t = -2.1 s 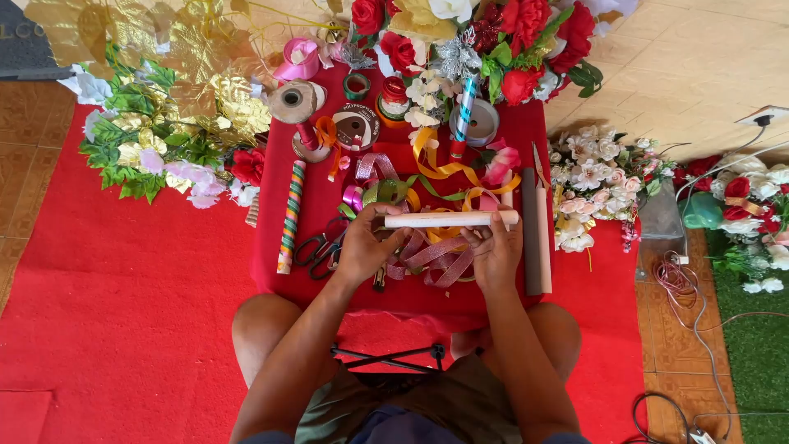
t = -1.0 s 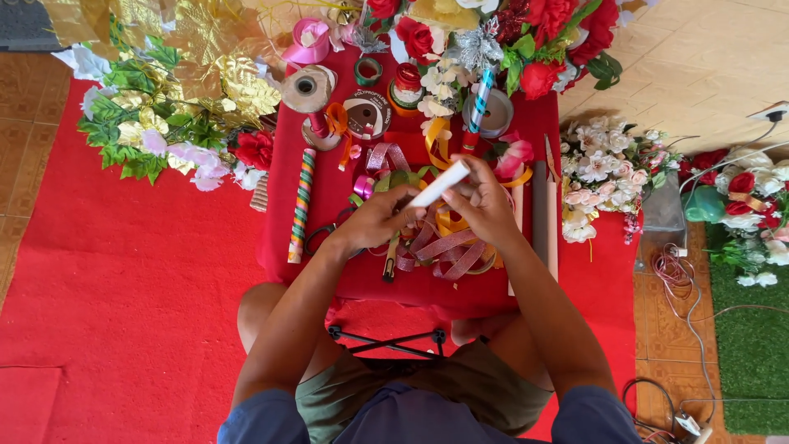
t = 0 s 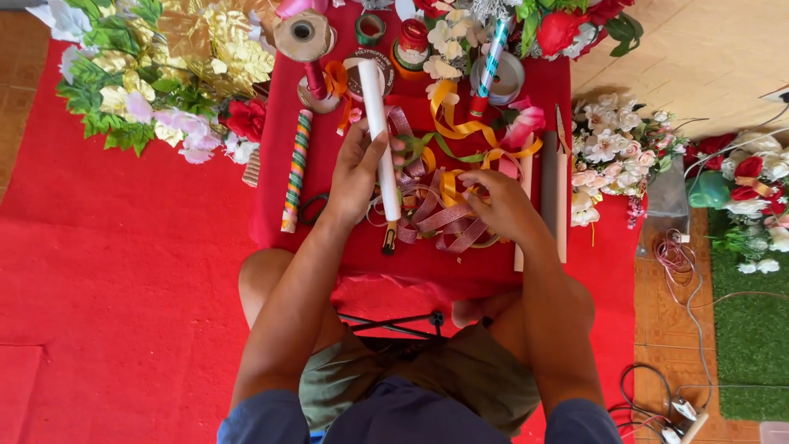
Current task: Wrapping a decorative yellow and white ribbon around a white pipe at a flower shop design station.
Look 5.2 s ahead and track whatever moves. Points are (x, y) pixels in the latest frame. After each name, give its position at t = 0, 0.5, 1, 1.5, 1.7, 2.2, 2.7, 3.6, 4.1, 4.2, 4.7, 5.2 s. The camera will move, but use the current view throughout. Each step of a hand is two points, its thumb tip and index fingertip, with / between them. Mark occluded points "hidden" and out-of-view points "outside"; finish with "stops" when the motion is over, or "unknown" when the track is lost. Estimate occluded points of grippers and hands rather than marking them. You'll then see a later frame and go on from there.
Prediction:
short white pipe: (380, 141) (383, 158) (386, 163) (410, 156) (421, 160) (398, 148) (351, 136) (399, 167) (409, 171) (418, 177) (429, 189) (436, 196)
yellow satin ribbon: (451, 189) (453, 186) (453, 188) (471, 162) (462, 167) (438, 173) (429, 158) (480, 174) (472, 191) (465, 194) stops
left hand: (383, 135)/(385, 121) (388, 147)/(395, 139) (391, 152)/(398, 148) (430, 153)/(430, 147) (456, 156)/(453, 151) (431, 143)/(425, 134) (382, 124)/(370, 120) (428, 170)/(418, 164) (431, 163)/(428, 165) (431, 160)/(438, 167) (441, 178)/(443, 182) (452, 193)/(446, 185)
right hand: (466, 197)/(461, 178) (465, 198)/(458, 178) (455, 204)/(449, 195) (476, 166)/(476, 154) (473, 172)/(472, 161) (448, 205)/(454, 169) (473, 181)/(469, 174) (525, 145)/(525, 133) (506, 151)/(534, 147) (489, 159)/(514, 146) (466, 173)/(481, 176) (471, 171)/(479, 160)

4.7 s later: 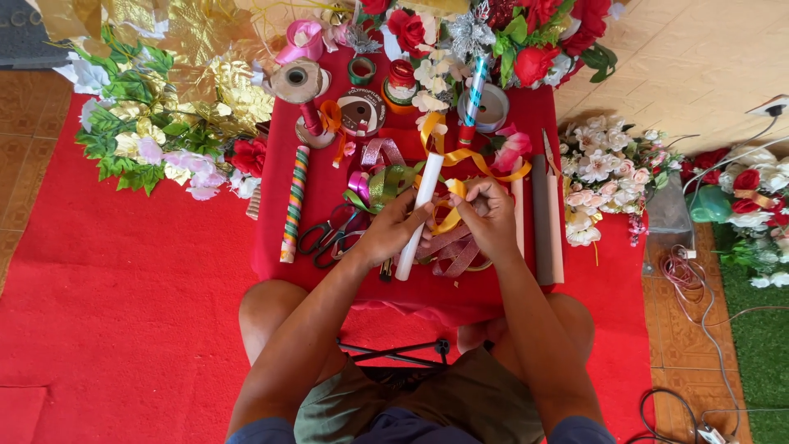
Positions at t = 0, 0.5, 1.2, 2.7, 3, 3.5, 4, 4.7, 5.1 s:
short white pipe: (419, 216) (426, 222) (428, 225) (328, 173) (318, 163) (312, 200) stops
yellow satin ribbon: (451, 212) (457, 213) (461, 214) (471, 201) (470, 200) (469, 201) (471, 204) (446, 216) (446, 216)
left hand: (429, 205)/(433, 208) (441, 218)/(436, 211) (444, 230)/(432, 206) (336, 177)/(320, 152) (330, 167)/(317, 148) (312, 187)/(312, 186) (340, 187)/(320, 173) (350, 182)/(336, 169) (352, 183)/(338, 171)
right hand: (455, 199)/(469, 201) (460, 197)/(467, 186) (463, 189)/(470, 183) (544, 162)/(550, 165) (543, 161)/(548, 165) (543, 162)/(550, 164) (516, 171)/(523, 172) (522, 227)/(528, 221) (507, 228)/(527, 216)

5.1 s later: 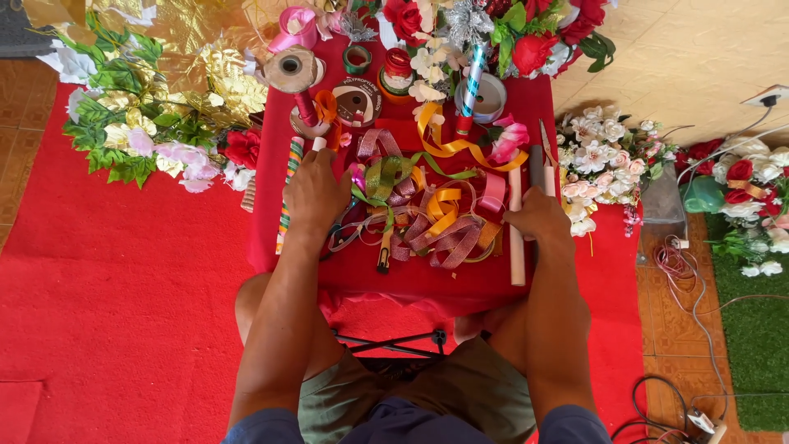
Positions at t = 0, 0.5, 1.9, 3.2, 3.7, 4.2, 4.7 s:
long white pipe: (515, 223) (587, 184) (418, 229) (421, 239) stops
yellow satin ribbon: (444, 207) (444, 207) (460, 190) (451, 186) stops
left hand: (349, 173)/(335, 161) (388, 167)/(382, 157) (433, 205)/(424, 171) (437, 228)/(451, 180) (436, 227)/(451, 178) (437, 226)/(446, 175) (436, 228)/(444, 174)
right hand: (505, 219)/(525, 207) (595, 191)/(607, 160) (489, 179)/(486, 165) (454, 187)/(457, 171) (452, 189)/(454, 173) stops

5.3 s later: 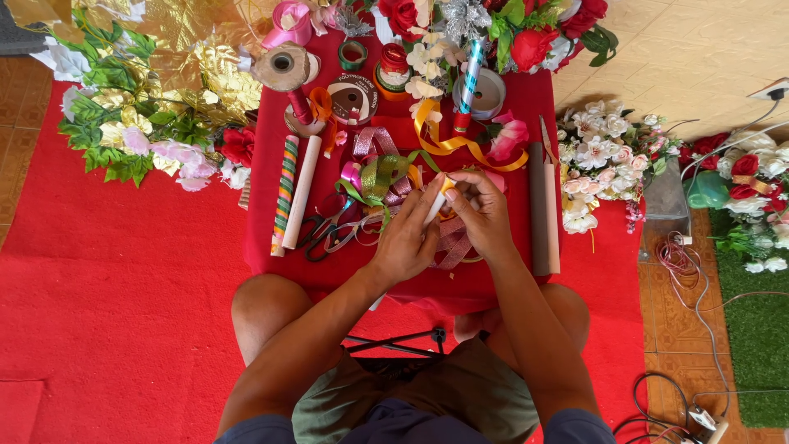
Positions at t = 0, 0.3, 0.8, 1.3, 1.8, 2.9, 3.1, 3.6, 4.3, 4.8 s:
long white pipe: (409, 243) (412, 235) (412, 236) (410, 236) (409, 245) (409, 234) (410, 240) (414, 233) (419, 229) (424, 226)
left hand: (433, 225)/(439, 174) (433, 219)/(443, 176) (434, 221)/(440, 182) (431, 221)/(434, 183) (435, 218)/(432, 177) (426, 202)/(429, 182) (440, 220)/(430, 188) (430, 205)/(432, 193) (439, 222)/(434, 198) (433, 207)/(439, 194)
right hand: (449, 192)/(451, 173) (452, 193)/(456, 174) (445, 192)/(452, 179) (442, 189)/(449, 173) (439, 197)/(460, 159) (452, 189)/(452, 191) (449, 189)/(450, 192) (448, 191)/(450, 194) stops

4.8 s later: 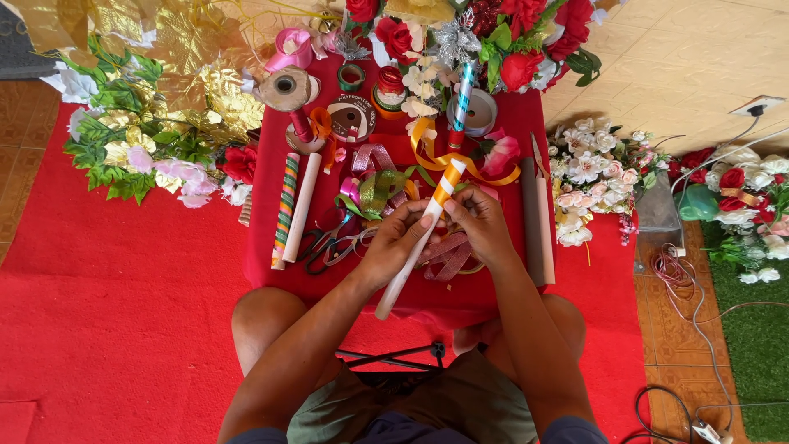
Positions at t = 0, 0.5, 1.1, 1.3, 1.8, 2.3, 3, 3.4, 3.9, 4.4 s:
long white pipe: (420, 237) (422, 233) (425, 227) (422, 228) (427, 217) (428, 214) stops
yellow satin ribbon: (444, 191) (446, 190) (445, 188) (443, 187) (445, 182) (444, 179) (443, 179) (442, 179) stops
left hand: (429, 219)/(435, 206) (435, 225)/(432, 203) (436, 227)/(433, 206) (436, 226)/(432, 208) (428, 219)/(429, 204) (429, 222)/(426, 200) (428, 222)/(422, 185) stops

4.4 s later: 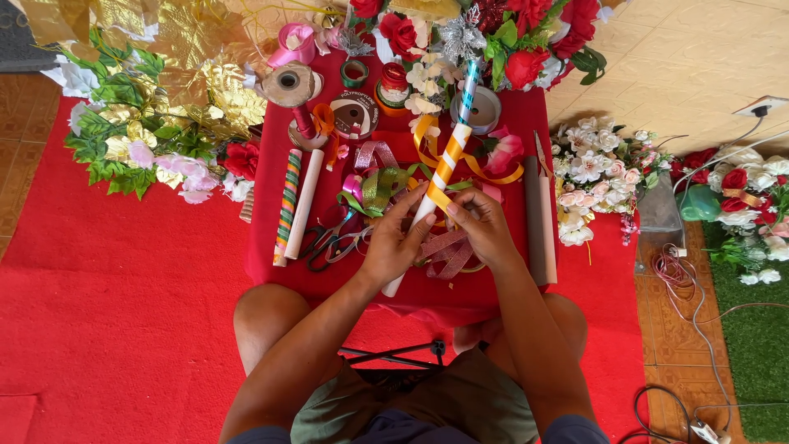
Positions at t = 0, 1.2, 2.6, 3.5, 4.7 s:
long white pipe: (427, 210) (430, 210) (435, 206) (430, 198) (435, 194)
left hand: (426, 220)/(423, 188) (438, 222)/(428, 194) (435, 226)/(433, 205) (419, 204)/(427, 206) (435, 219)/(428, 201)

